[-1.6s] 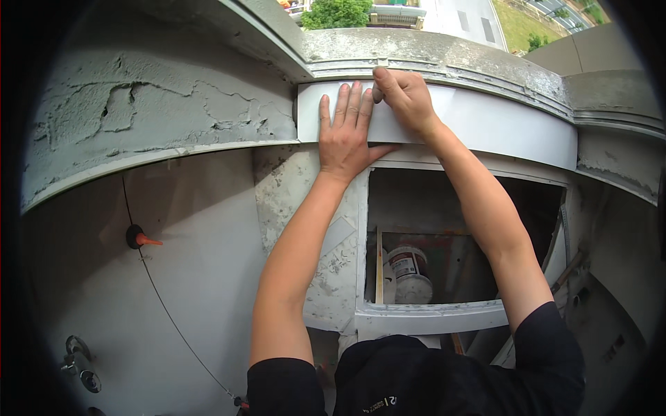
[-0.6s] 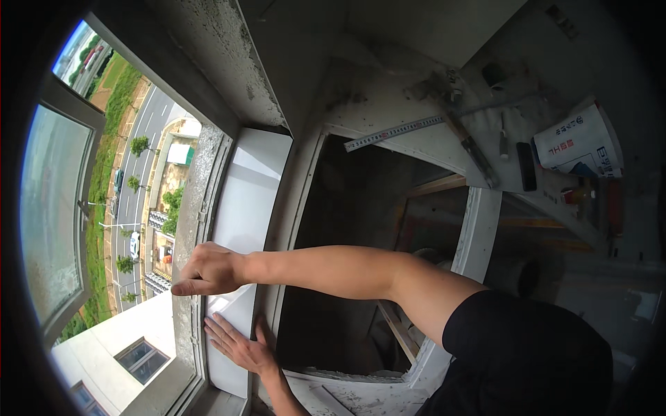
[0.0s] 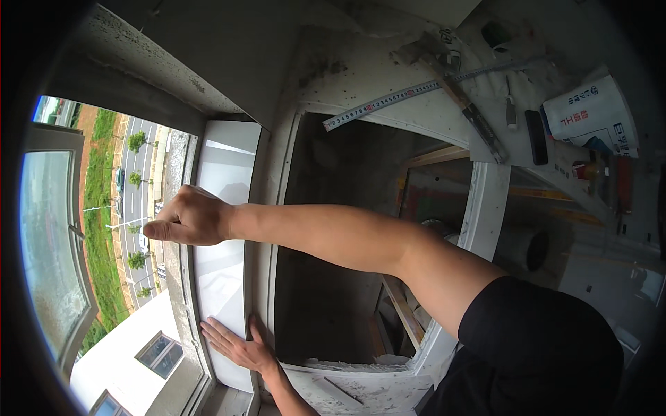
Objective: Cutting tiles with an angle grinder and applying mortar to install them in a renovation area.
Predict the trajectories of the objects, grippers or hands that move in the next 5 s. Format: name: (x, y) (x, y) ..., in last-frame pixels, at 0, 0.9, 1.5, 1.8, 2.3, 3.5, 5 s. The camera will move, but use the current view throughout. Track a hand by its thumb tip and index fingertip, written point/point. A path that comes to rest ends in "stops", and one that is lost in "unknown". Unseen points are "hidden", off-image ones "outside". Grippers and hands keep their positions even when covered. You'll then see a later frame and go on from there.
left hand: (250, 315)/(208, 317) (262, 294)/(217, 295) (258, 234)/(214, 224) unknown
right hand: (148, 233)/(191, 232) (327, 217)/(344, 230) (436, 243)/(446, 241) (438, 246)/(450, 244) (436, 244)/(447, 242) (433, 246)/(444, 244) (519, 283)/(518, 266)

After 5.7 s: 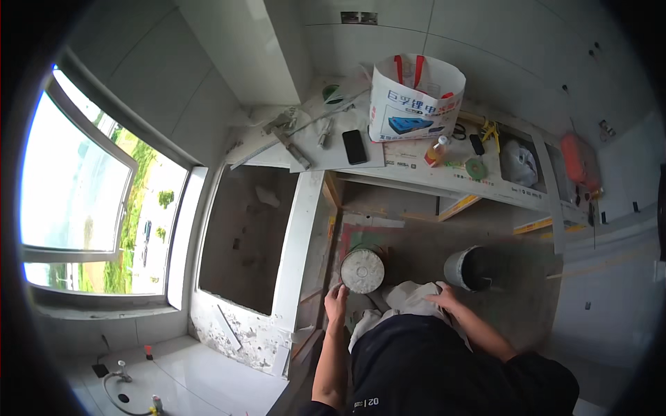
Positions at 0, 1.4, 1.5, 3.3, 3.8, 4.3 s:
left hand: (345, 285)/(344, 282) (402, 357)/(403, 357) (398, 360)/(398, 359) outside outside outside
right hand: (424, 296)/(437, 282) (403, 277)/(409, 275) (405, 277)/(412, 276) outside outside outside

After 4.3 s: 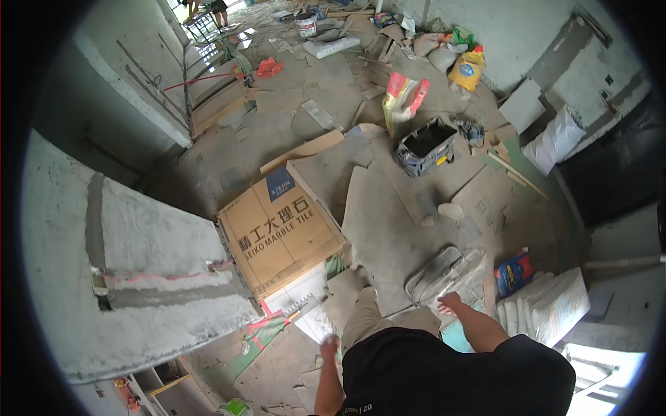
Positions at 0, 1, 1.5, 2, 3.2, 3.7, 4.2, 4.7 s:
left hand: (336, 333)/(337, 334) (315, 148)/(316, 153) (292, 86)/(293, 90) (281, 46)/(282, 50) (254, 12)/(253, 15) (248, 14)/(249, 17) (255, 28)/(254, 32) (257, 33)/(257, 37)
right hand: (435, 297)/(436, 303) (398, 91)/(398, 94) (379, 73)/(381, 75) (348, 45)/(349, 47) (295, 4)/(295, 4) outside (260, 26)/(263, 27) (261, 32)/(265, 32)

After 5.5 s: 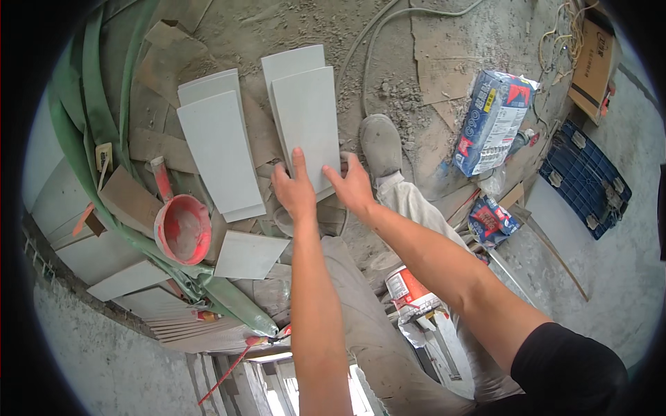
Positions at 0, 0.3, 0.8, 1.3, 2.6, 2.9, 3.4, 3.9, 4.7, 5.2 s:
stack of cut white tiles: (306, 123) (314, 130) (322, 144) (350, 147) (388, 187) (430, 234) (607, 326) outside outside (329, 409)
stack of cut white tiles: (221, 146) (221, 146) (221, 146) (221, 146) (241, 147) (258, 226) (325, 399) outside (404, 395) (398, 377)
left hand: (297, 149)/(280, 163) (309, 153)/(294, 161) (326, 179)/(314, 180) (226, 179)/(192, 183) (247, 177)/(228, 175) (257, 263)/(243, 241) outside/(312, 383) outside (407, 408)/(403, 397) (401, 387)/(400, 380)
right hand: (324, 167)/(340, 157) (328, 167)/(344, 151) (333, 140)/(322, 137) (361, 158)/(345, 139) (410, 212)/(378, 179) (453, 265)/(414, 210) (597, 368)/(590, 310) unknown

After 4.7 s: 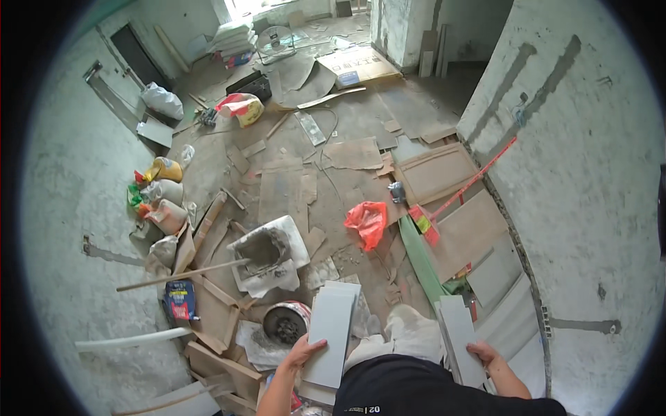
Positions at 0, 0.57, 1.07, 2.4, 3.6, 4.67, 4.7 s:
stack of cut white tiles: (460, 341) (379, 164) (346, 79) (322, 9) outside outside outside
stack of cut white tiles: (329, 338) (268, 260) (256, 156) (270, 25) outside outside outside
left hand: (329, 344)/(329, 335) (259, 246)/(262, 250) (248, 133)/(249, 140) (272, 13)/(272, 17) outside outside outside
right hand: (468, 346)/(459, 343) (377, 156)/(376, 168) (341, 74)/(343, 85) (322, 6)/(324, 12) outside outside outside

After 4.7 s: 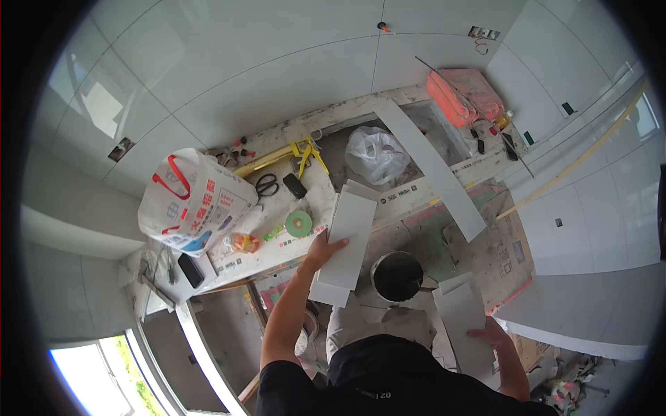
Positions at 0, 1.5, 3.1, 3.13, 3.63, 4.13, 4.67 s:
stack of cut white tiles: (464, 328) (445, 308) (353, 271) (343, 275) (237, 359) (210, 371) (220, 371)
stack of cut white tiles: (346, 242) (349, 234) (375, 195) stops
left hand: (349, 241)/(341, 235) (346, 225)/(331, 204) (330, 283)/(328, 280) (327, 287)/(324, 283) (237, 362)/(242, 354) (211, 374)/(211, 355) (213, 388)/(206, 363)
right hand: (470, 338)/(468, 323) (450, 314)/(449, 303) (360, 276)/(353, 260) (347, 280)/(340, 262) (254, 361)/(247, 353) (217, 373)/(207, 363) (196, 329)/(191, 315)

